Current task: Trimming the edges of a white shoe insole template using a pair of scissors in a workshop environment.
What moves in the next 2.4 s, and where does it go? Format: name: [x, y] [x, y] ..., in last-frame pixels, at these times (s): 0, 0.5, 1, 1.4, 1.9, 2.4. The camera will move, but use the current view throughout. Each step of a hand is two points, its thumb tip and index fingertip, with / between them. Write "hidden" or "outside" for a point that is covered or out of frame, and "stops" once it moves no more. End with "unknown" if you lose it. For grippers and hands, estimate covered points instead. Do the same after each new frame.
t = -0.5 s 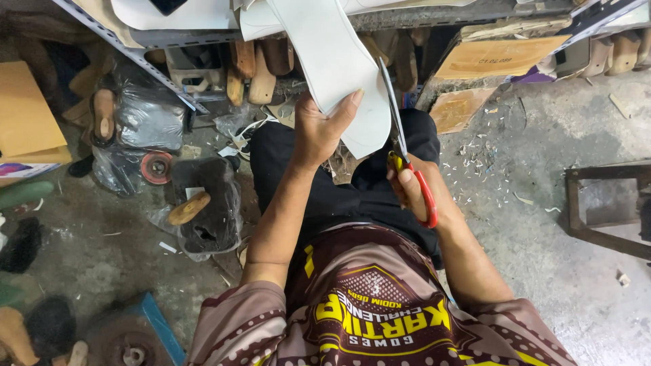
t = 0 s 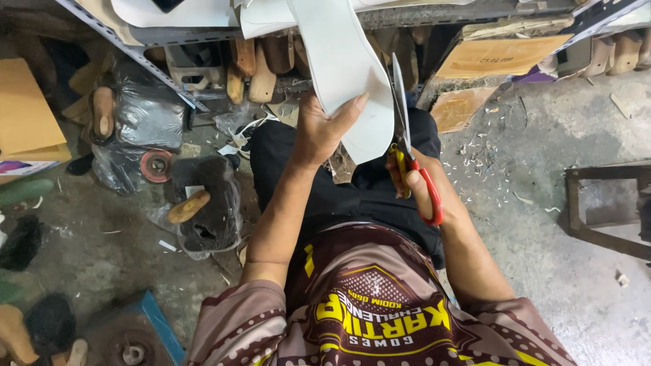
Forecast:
left hand: [365, 99]/[367, 82] [366, 102]/[369, 86] [360, 105]/[360, 89] [352, 90]/[354, 76] [355, 88]/[356, 75] [357, 95]/[358, 85]
right hand: [408, 175]/[387, 170] [407, 174]/[388, 175] [408, 175]/[394, 182] [408, 179]/[385, 182] [406, 176]/[391, 188] [406, 180]/[390, 187]

